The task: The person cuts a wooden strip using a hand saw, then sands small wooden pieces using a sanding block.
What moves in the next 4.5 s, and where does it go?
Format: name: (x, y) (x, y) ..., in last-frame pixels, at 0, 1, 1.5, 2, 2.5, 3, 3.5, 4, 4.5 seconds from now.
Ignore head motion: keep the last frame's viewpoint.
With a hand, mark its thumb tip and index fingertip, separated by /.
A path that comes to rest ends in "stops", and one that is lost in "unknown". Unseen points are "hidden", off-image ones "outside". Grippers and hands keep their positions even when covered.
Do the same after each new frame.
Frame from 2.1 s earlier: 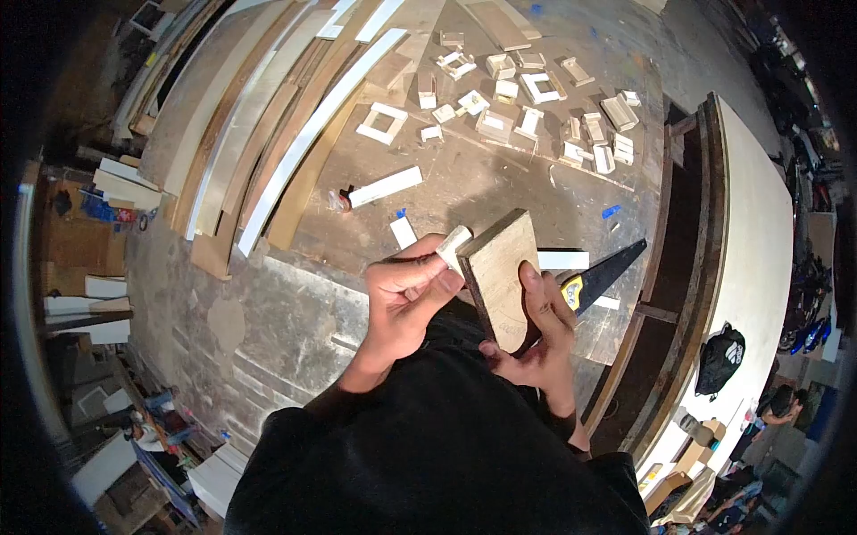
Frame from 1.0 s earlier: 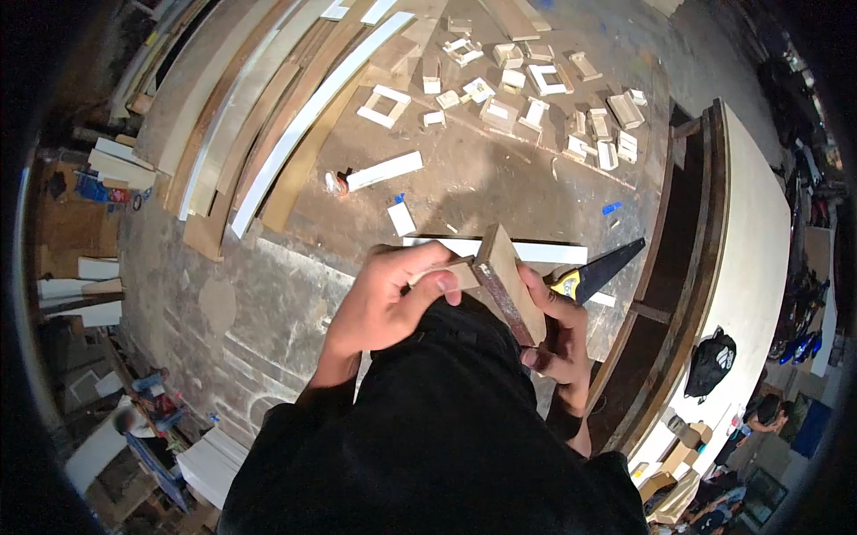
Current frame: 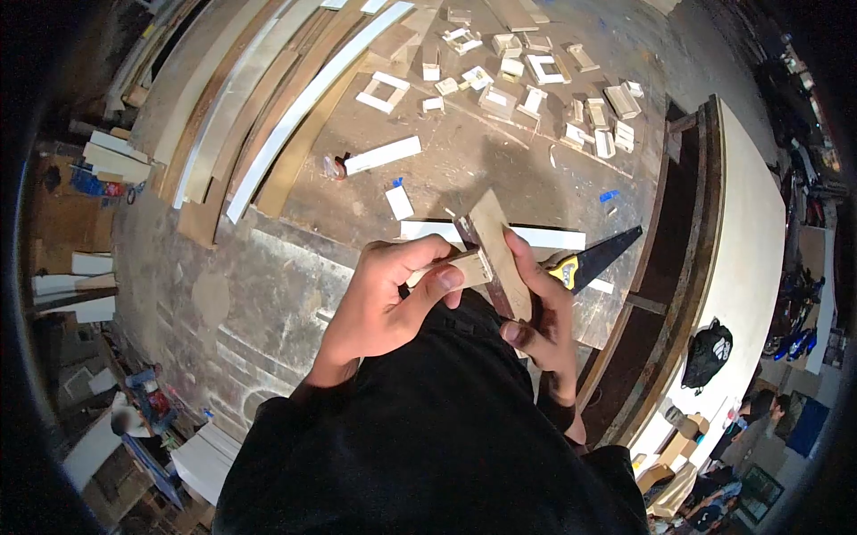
wooden sanding block: (497, 254) (515, 272) (520, 283) (540, 275) (559, 240) (526, 239) (532, 249) (541, 245) (511, 255)
narrow white-faced wood piece: (455, 272) (481, 281) (491, 289) (481, 275) (489, 249) (494, 251) (479, 204) (472, 215) (467, 235)
left hand: (461, 272)/(454, 279) (482, 277)/(477, 282) (482, 300)/(478, 296) (483, 276)/(471, 285) (490, 247)/(490, 250) (489, 246)/(482, 257) (479, 198)/(476, 214) (465, 213)/(468, 220) (461, 232)/(461, 235)
right hand: (499, 331)/(514, 243) (562, 316)/(493, 280) (529, 351)/(525, 260) (528, 337)/(555, 254) (532, 285)/(578, 225) (505, 299)/(546, 222) (505, 307)/(554, 236) (519, 295)/(559, 232) (507, 313)/(536, 246)

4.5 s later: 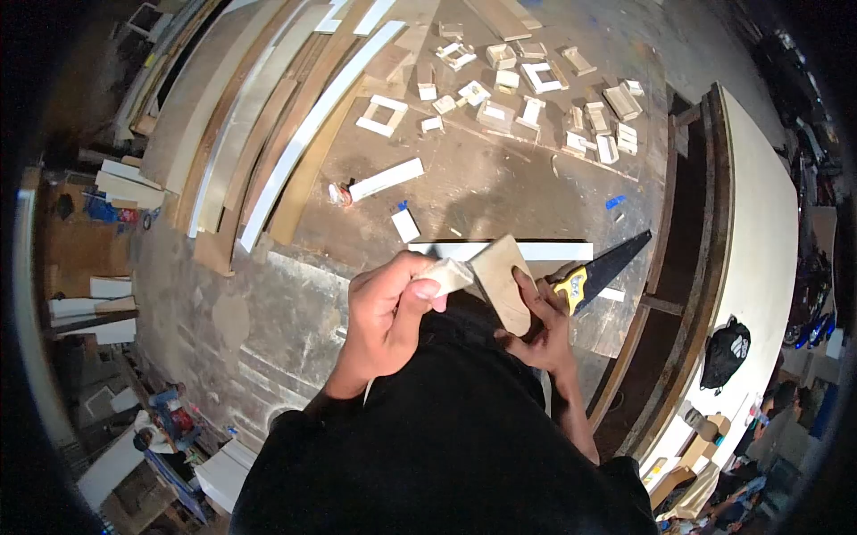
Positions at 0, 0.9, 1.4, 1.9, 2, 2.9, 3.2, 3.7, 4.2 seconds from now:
wooden sanding block: (503, 282) (534, 289) (536, 279) (556, 276) (548, 281) (509, 287) (494, 279) (476, 275) (485, 292)
narrow white-faced wood piece: (443, 278) (467, 292) (474, 299) (447, 293) (446, 294) (399, 283) (428, 279) (461, 302) (443, 289)
left hand: (435, 278)/(439, 278) (465, 301)/(472, 275) (469, 302)/(480, 278) (470, 307)/(461, 264) (468, 306)/(458, 267) (401, 284)/(422, 285) (422, 268)/(441, 275) (459, 305)/(465, 292) (438, 283)/(436, 290)
right hand: (503, 338)/(526, 273) (522, 365)/(553, 281) (519, 347)/(554, 272) (536, 339)/(571, 264) (527, 349)/(562, 271) (502, 353)/(533, 275) (484, 358)/(510, 270) (500, 342)/(495, 263) (511, 336)/(482, 256)

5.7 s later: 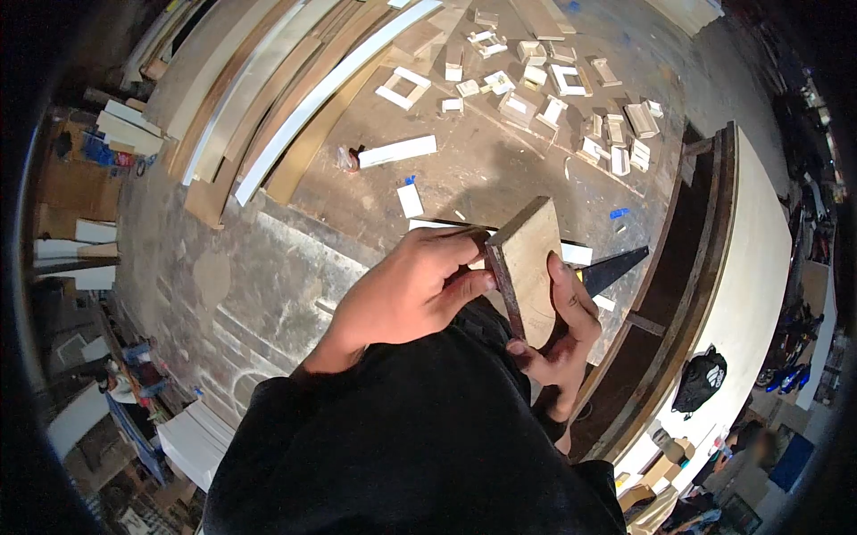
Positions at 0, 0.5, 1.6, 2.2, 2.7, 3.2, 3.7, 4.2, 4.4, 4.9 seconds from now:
wooden sanding block: (526, 270) (562, 271) (353, 192) (288, 181) (355, 165) (356, 191) (443, 230) (496, 240) (499, 219) (416, 182)
narrow white-faced wood piece: (478, 261) (475, 274) (281, 194) (277, 183) (326, 184) (350, 203) (404, 193) (453, 185) stops
wide white-faced wood piece: (410, 201) (410, 201) (410, 201) (410, 201) (410, 201) (410, 201) (410, 199) (410, 198) (408, 194) (383, 189)
left hand: (494, 273)/(489, 261) (476, 265)/(477, 255) (242, 190)/(243, 183) (237, 172)/(243, 176) (286, 196)/(285, 169) (324, 194)/(340, 187) (389, 184)/(396, 185) (413, 196)/(386, 177) (414, 196)/(392, 179) (400, 188)/(387, 141)
right hand: (507, 341)/(548, 256) (539, 325)/(580, 260) (337, 252)/(367, 175) (291, 240)/(292, 155) (330, 223)/(377, 147) (343, 243)/(374, 169) (431, 266)/(460, 225) (479, 271)/(508, 243) (490, 249)/(512, 211) (421, 242)/(432, 170)

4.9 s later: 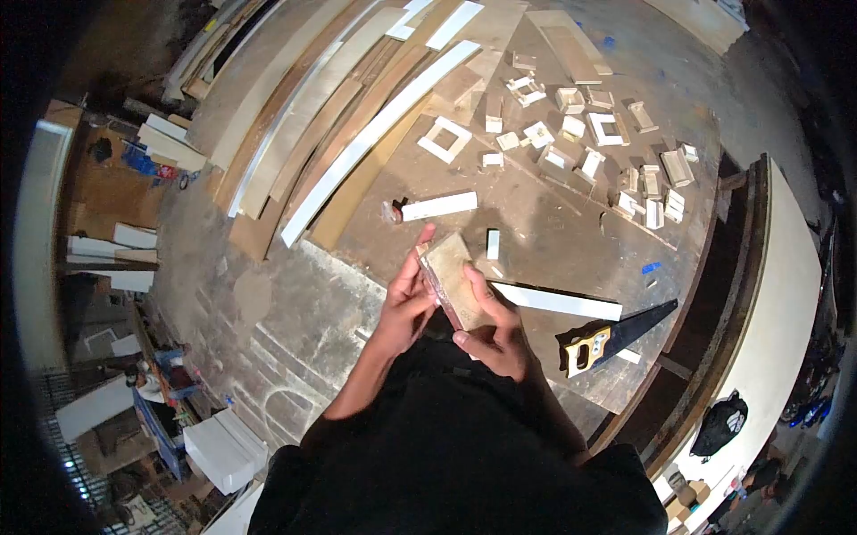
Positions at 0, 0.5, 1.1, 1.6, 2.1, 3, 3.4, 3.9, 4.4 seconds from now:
wooden sanding block: (454, 281) (448, 283) (388, 270) (393, 241) (425, 252) (373, 231) (384, 281) (367, 278) (382, 306)
wide white-faced wood piece: (424, 265) (403, 278) (343, 252) (330, 265) (315, 232) (330, 246) (297, 258) (307, 279) (315, 289)
left hand: (439, 286)/(429, 232) (402, 308)/(402, 248) (316, 266)/(337, 245) (308, 256)/(341, 248) (292, 218)/(325, 216) (308, 220)/(345, 240) (270, 238)/(313, 244) (288, 270)/(308, 272) (304, 292)/(304, 285)
right hand: (456, 334)/(469, 269) (424, 350)/(473, 265) (381, 320)/(397, 256) (382, 293)/(407, 217) (418, 313)/(434, 248) (354, 299)/(392, 217) (371, 316)/(395, 259) (357, 347)/(383, 270) (370, 370)/(395, 292)

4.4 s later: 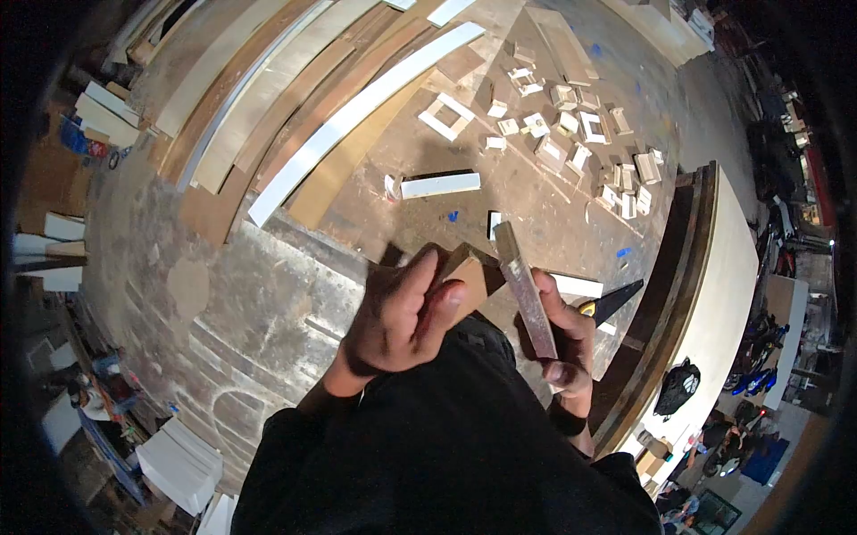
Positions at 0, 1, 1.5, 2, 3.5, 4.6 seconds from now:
wooden sanding block: (526, 294) (518, 276) (500, 283) (485, 259) (476, 277) (486, 276)
wide white-faced wood piece: (462, 281) (450, 279) (431, 268) (434, 265) (418, 269) (421, 276)
left hand: (461, 286)/(443, 276) (462, 292)/(445, 274) (442, 284)/(424, 258) (454, 286)/(444, 250) (452, 290)/(442, 263) (440, 275)/(436, 248)
right hand: (538, 365)/(524, 278) (519, 344)/(528, 267) (503, 356)/(514, 277) (480, 339)/(498, 255) (491, 360)/(497, 271) (495, 344)/(509, 259)

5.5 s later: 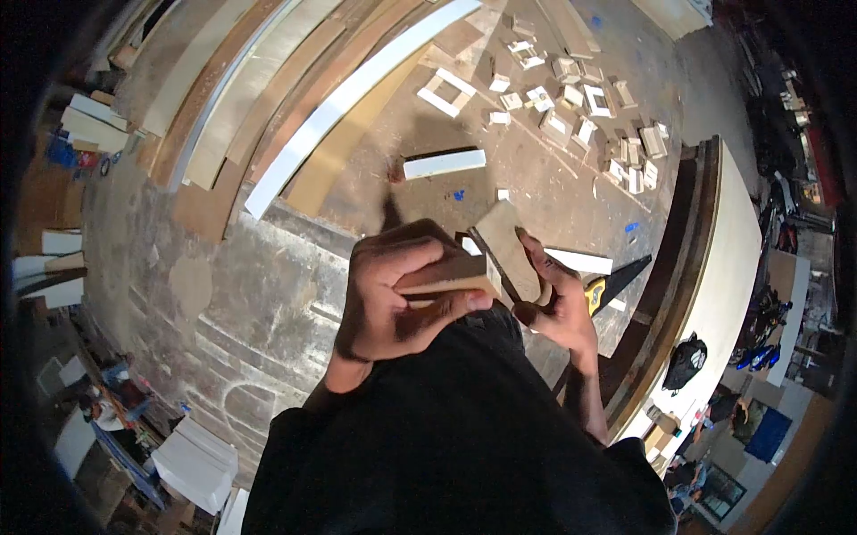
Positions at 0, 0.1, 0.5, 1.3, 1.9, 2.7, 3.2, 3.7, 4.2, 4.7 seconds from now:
wooden sanding block: (509, 253) (530, 259) (515, 272) (547, 255) (541, 249) (548, 248) (523, 265) (535, 273) (517, 264) (507, 282)
wide white-faced wood piece: (449, 277) (441, 278) (454, 283) (468, 279) (457, 265) (450, 255) (458, 268) (465, 266) (462, 287) (441, 282)
left hand: (491, 288)/(466, 264) (483, 298)/(461, 272) (502, 304)/(486, 277) (490, 297)/(490, 252) (474, 285)/(453, 254) (469, 277)/(441, 254) (482, 283)/(450, 271) (482, 283)/(486, 253) (470, 302)/(484, 294) (421, 248)/(461, 296)
right hand: (515, 315)/(523, 243) (527, 317)/(534, 250) (514, 363)/(526, 266) (541, 329)/(561, 240) (550, 344)/(564, 245) (553, 331)/(565, 243) (538, 323)/(529, 267) (540, 356)/(556, 271) (527, 333)/(528, 262) (532, 343)/(521, 280)

